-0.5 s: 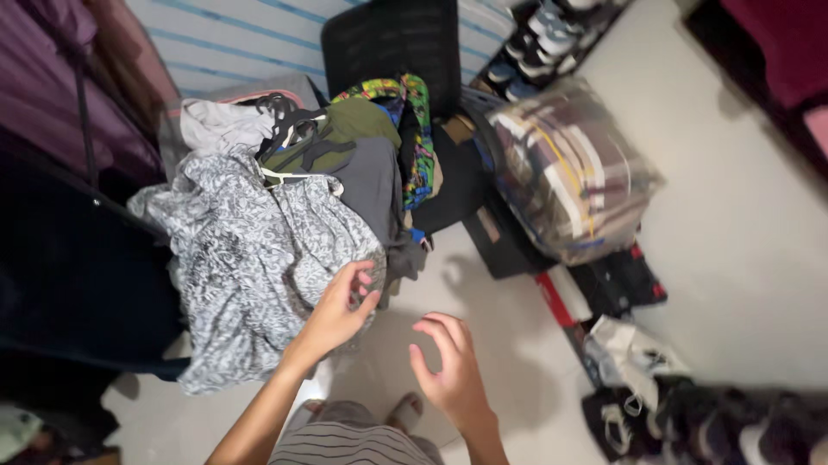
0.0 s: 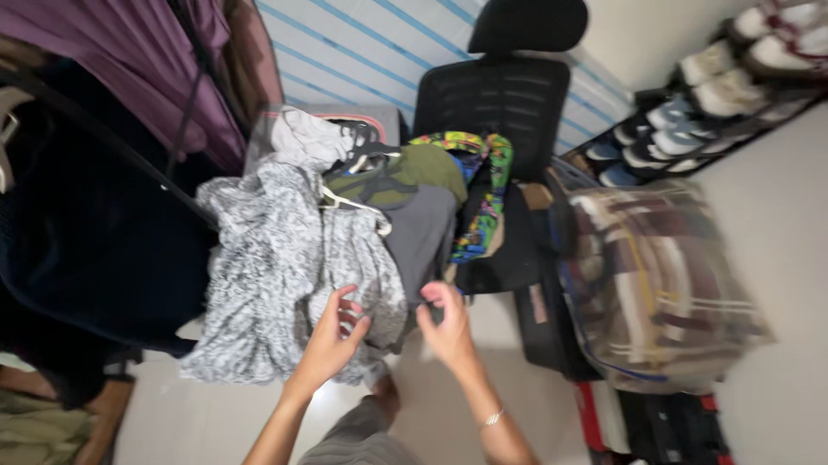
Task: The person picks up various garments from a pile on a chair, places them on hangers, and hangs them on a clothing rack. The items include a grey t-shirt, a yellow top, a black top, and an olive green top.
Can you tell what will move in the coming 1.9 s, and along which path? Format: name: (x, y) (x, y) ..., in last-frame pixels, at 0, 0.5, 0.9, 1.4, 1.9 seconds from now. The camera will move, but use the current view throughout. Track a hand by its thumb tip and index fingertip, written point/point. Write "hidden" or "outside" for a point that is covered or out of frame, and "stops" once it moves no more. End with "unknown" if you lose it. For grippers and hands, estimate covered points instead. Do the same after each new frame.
grey t-shirt on a hanger: (420, 242) (420, 242) (419, 231) (439, 212) (436, 203)
left hand: (370, 313)/(360, 283) (386, 237)/(381, 224) (410, 230)/(405, 218) (429, 205)/(425, 180) (373, 241)/(340, 218)
right hand: (422, 301)/(428, 284) (409, 190)/(415, 171) (408, 184)/(409, 174) (451, 157)/(452, 153) (474, 144)/(476, 139)

